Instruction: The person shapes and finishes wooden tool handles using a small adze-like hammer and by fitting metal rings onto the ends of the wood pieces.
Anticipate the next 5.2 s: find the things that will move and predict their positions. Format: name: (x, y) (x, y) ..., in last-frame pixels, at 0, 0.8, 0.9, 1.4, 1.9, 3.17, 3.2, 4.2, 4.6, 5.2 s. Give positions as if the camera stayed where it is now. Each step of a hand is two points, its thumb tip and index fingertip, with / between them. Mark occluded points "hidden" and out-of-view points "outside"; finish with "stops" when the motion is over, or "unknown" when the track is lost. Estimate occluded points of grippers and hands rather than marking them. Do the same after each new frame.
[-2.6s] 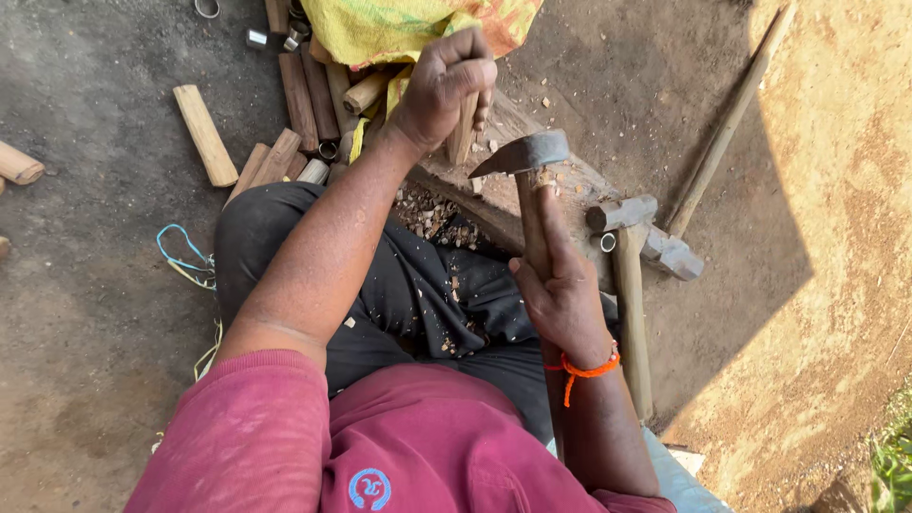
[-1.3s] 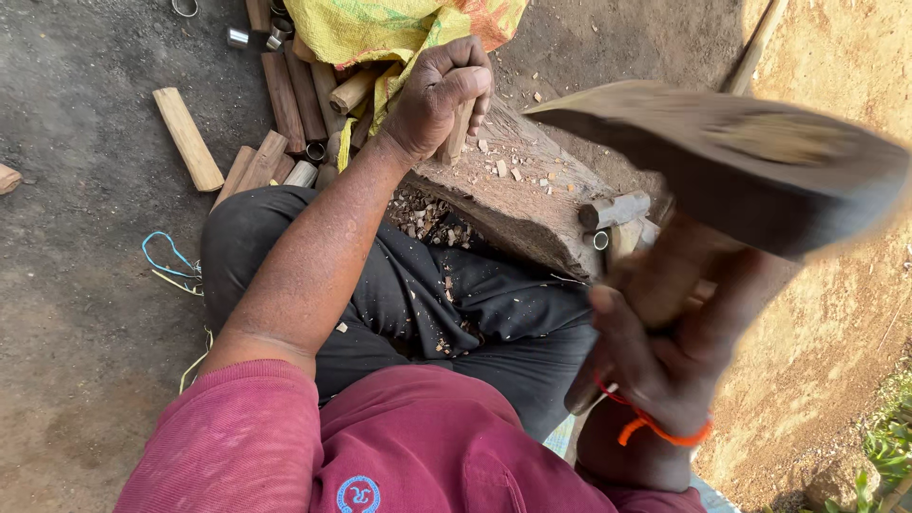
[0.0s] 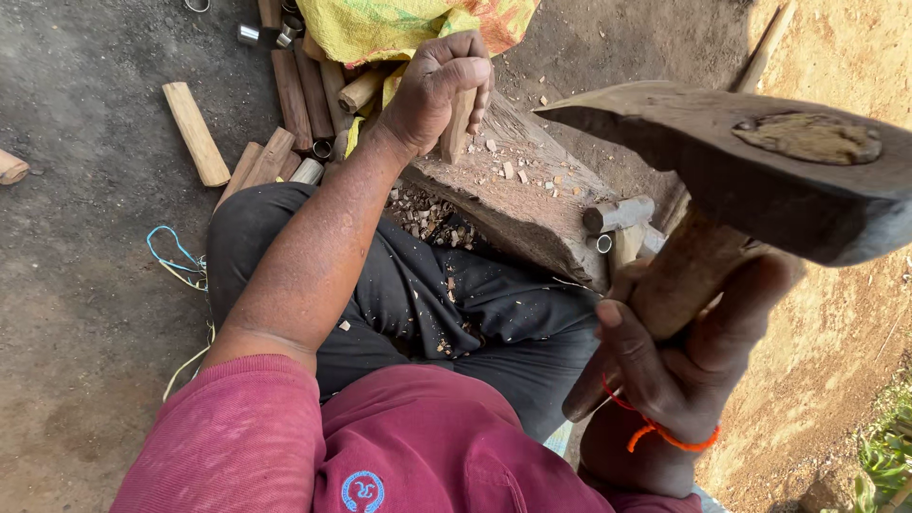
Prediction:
small adze with wooden shaft: (684, 278) (551, 218) (611, 249) (546, 257) (544, 217) (541, 217) (540, 217) (577, 226) (533, 220) (598, 239)
short tapered wooden handle piece: (457, 123) (456, 116) (452, 118) (457, 114) (402, 34) (463, 59) (457, 55) (480, 112) (476, 120) (481, 123)
left hand: (483, 71)/(476, 86) (480, 58)/(472, 74) (477, 60)/(470, 76) (476, 51)/(466, 29) outside/(401, 13) outside outside (513, 62)/(498, 62) (511, 64)/(498, 63) (514, 75)/(499, 74)
right hand: (608, 319)/(772, 258) (523, 261)/(569, 180) (563, 285)/(655, 210) (527, 282)/(570, 219) (524, 249)/(570, 181) (520, 253)/(562, 180) (519, 253)/(562, 181) (552, 258)/(606, 176) (514, 238)/(547, 150) (557, 274)/(628, 185)

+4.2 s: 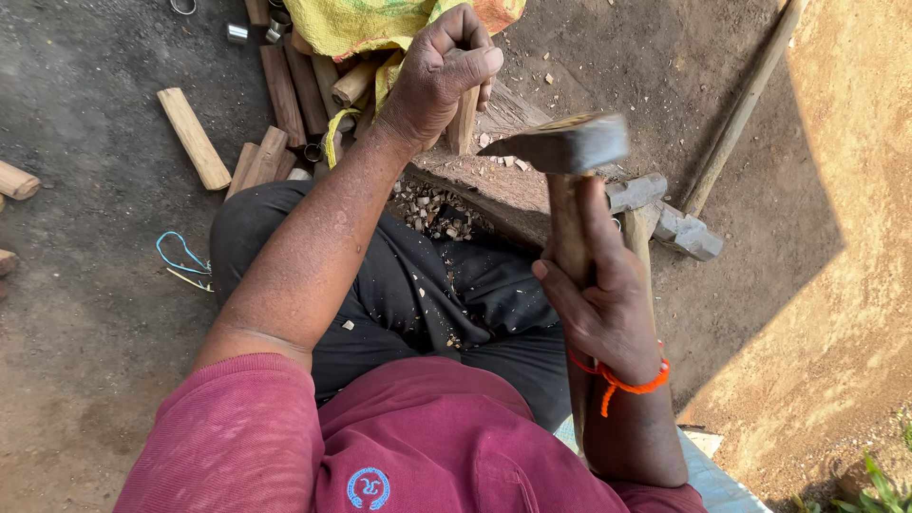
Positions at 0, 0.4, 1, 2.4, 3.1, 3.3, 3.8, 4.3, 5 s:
small adze with wooden shaft: (569, 235) (521, 231) (586, 252) (589, 249) (507, 221) (562, 236) (606, 250) (615, 257) (499, 227)
short tapered wooden handle piece: (465, 117) (462, 126) (468, 127) (462, 128) (460, 117) (456, 118) (449, 117) stops
left hand: (495, 63)/(481, 63) (494, 64)/(482, 64) (499, 75)/(484, 76) (491, 70)/(478, 76) (488, 64)/(479, 83) (479, 59)/(469, 77) (473, 60)/(471, 85) (468, 65)/(461, 77) (466, 63)/(462, 75)
right hand: (545, 268)/(595, 182) (504, 248)/(530, 158) (546, 288)/(615, 194) (550, 285)/(622, 196) (492, 249)/(515, 159) (531, 266)/(585, 178) (560, 282)/(641, 188) (567, 283)/(667, 194) (480, 248)/(506, 141)

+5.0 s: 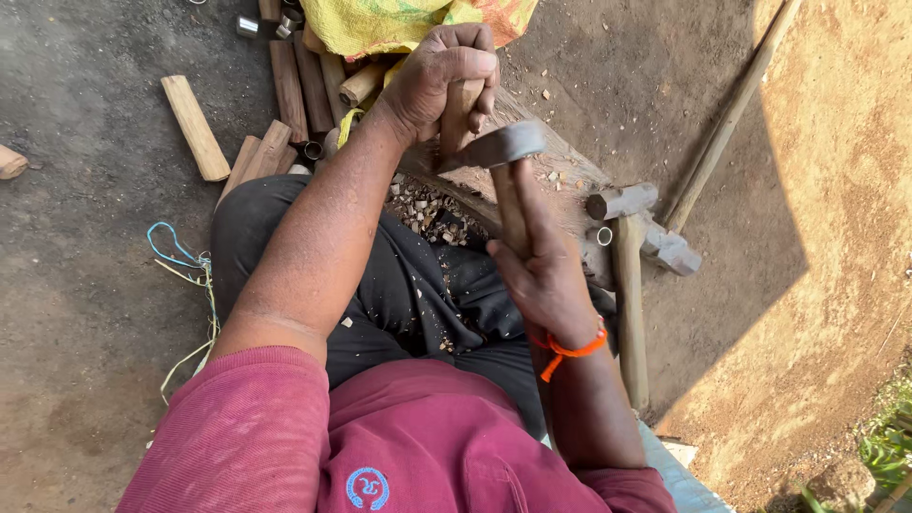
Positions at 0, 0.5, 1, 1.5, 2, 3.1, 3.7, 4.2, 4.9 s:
small adze with wooden shaft: (513, 221) (517, 223) (634, 267) (615, 257) (541, 246) (550, 228) (539, 218) (517, 209) (545, 230)
short tapered wooden handle piece: (457, 111) (457, 119) (459, 121) (453, 124) (461, 102) (444, 47) (452, 91) (451, 111) (448, 94)
left hand: (484, 60)/(478, 72) (488, 48)/(476, 65) (489, 63)/(476, 82) (482, 56)/(468, 75) (470, 34)/(451, 31) outside (471, 18)/(470, 33) (486, 52)/(489, 65) (468, 42)/(475, 39)
right hand: (491, 242)/(527, 137) (505, 247)/(540, 169) (586, 307)/(697, 226) (560, 286)/(654, 200) (522, 269)/(560, 200) (522, 255)/(568, 188) (517, 252)/(558, 177) (498, 243)/(534, 155) (516, 262)/(561, 191)

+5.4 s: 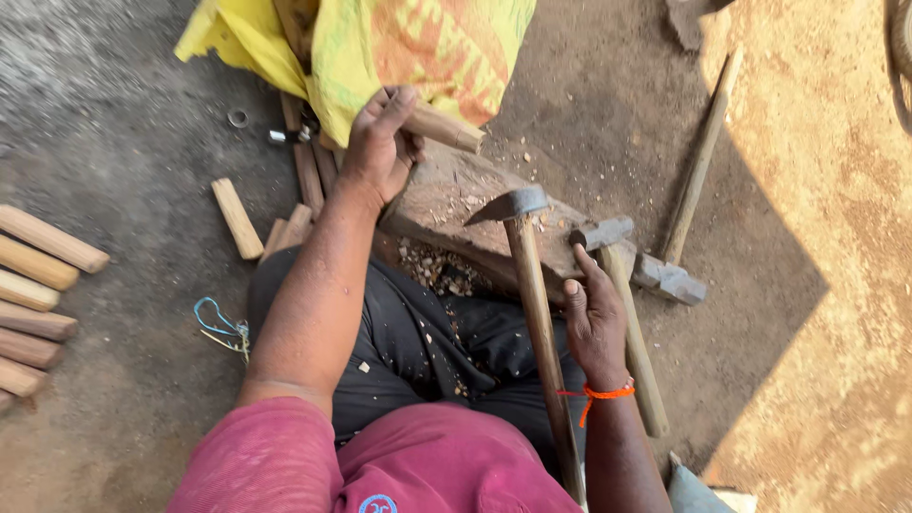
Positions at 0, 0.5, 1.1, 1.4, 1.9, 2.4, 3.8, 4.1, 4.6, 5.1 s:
short tapered wooden handle piece: (440, 125) (415, 207) (460, 322) (458, 323) (465, 320) (468, 322) (401, 228) (394, 226) (391, 229) (420, 175)
small metal ring: (584, 260) (581, 257) (535, 367) (525, 367) (519, 370) (527, 365) (589, 260) stops
left hand: (406, 89)/(409, 100) (393, 228)/(416, 198) (441, 335)/(468, 307) (445, 337)/(466, 310) (457, 336)/(470, 311) (455, 336)/(468, 311) (397, 246)/(402, 199) (389, 242)/(396, 197) (390, 248)/(398, 206) (394, 134)/(435, 151)
right hand: (566, 282)/(580, 246) (570, 255)/(583, 262) (508, 361)/(531, 336) (508, 377)/(518, 347) (509, 375)/(511, 348) (514, 374)/(522, 347) (580, 256)/(606, 219) (553, 283)/(573, 258) (575, 291)/(552, 268) (483, 352)/(486, 314)

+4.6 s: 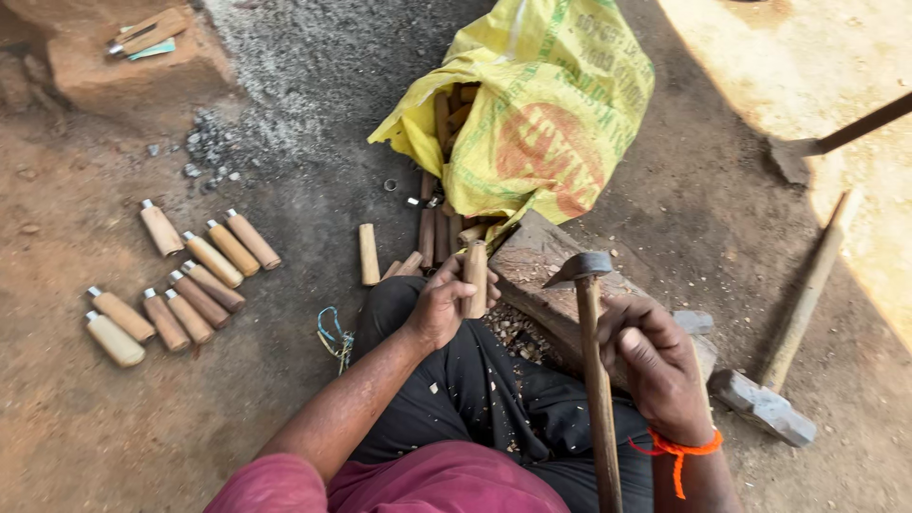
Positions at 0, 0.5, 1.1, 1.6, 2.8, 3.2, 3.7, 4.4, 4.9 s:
small adze with wooden shaft: (597, 370) (597, 370) (597, 370) (597, 370) (615, 287) (602, 307) (615, 305) (624, 315) (627, 314)
short tapered wooden handle piece: (475, 279) (505, 240) (519, 228) (532, 231) (525, 245) (531, 257) stops
left hand: (471, 292)/(484, 264) (490, 206)/(521, 225) (513, 190)/(532, 210) (537, 190)/(546, 207) (549, 206)/(544, 221) (558, 219)/(556, 234) (573, 231)/(571, 242) (558, 222)/(555, 242) (560, 226)/(556, 245)
right hand: (625, 344)/(606, 322) (532, 382)/(539, 348) (494, 465)/(520, 433) (565, 336)/(603, 287) (584, 317)/(637, 249) (583, 342)/(618, 270) (587, 333)/(634, 264) (593, 342)/(645, 278) (591, 337)/(648, 273)

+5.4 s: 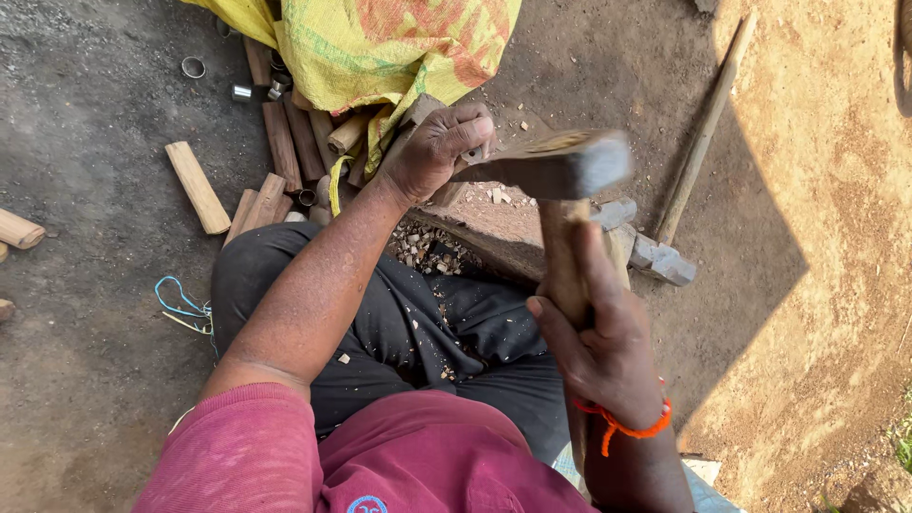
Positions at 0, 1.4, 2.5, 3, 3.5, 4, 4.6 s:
small adze with wooden shaft: (564, 264) (561, 273) (651, 291) (546, 247) (552, 254) (623, 252) (557, 249)
left hand: (484, 126)/(479, 151) (486, 126)/(476, 152) (484, 126)/(474, 152) (481, 121)/(473, 145) (480, 118)/(476, 145) (473, 107)/(473, 136) (486, 122)/(482, 154)
right hand: (537, 310)/(587, 234) (538, 312)/(589, 241) (558, 314)/(640, 234) (529, 286)/(560, 208) (524, 276)/(575, 198) (577, 279)/(672, 191) (527, 289)/(574, 210)

